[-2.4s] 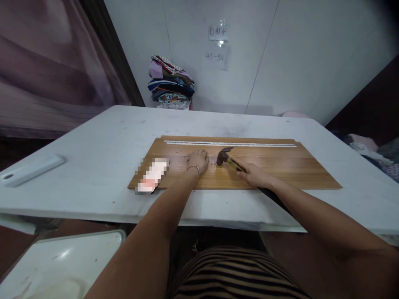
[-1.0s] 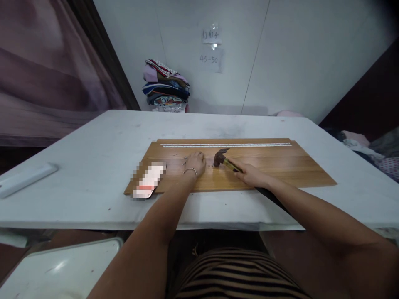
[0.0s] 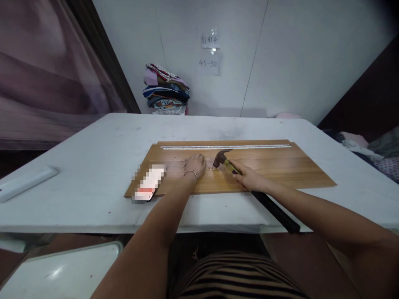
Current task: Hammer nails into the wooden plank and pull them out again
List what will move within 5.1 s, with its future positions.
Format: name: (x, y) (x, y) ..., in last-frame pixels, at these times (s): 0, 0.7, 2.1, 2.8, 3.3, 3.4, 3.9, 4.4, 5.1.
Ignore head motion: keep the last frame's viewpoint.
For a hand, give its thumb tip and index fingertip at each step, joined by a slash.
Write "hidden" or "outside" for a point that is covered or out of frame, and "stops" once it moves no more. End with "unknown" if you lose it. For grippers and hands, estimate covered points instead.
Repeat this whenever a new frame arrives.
claw hammer with yellow and black handle: (234, 169) (214, 167) (202, 178) stops
left hand: (203, 161)/(204, 163) (221, 152)/(221, 158) (216, 167)/(211, 174) stops
right hand: (233, 176)/(225, 159) (212, 170)/(209, 155) (270, 158)/(269, 160) stops

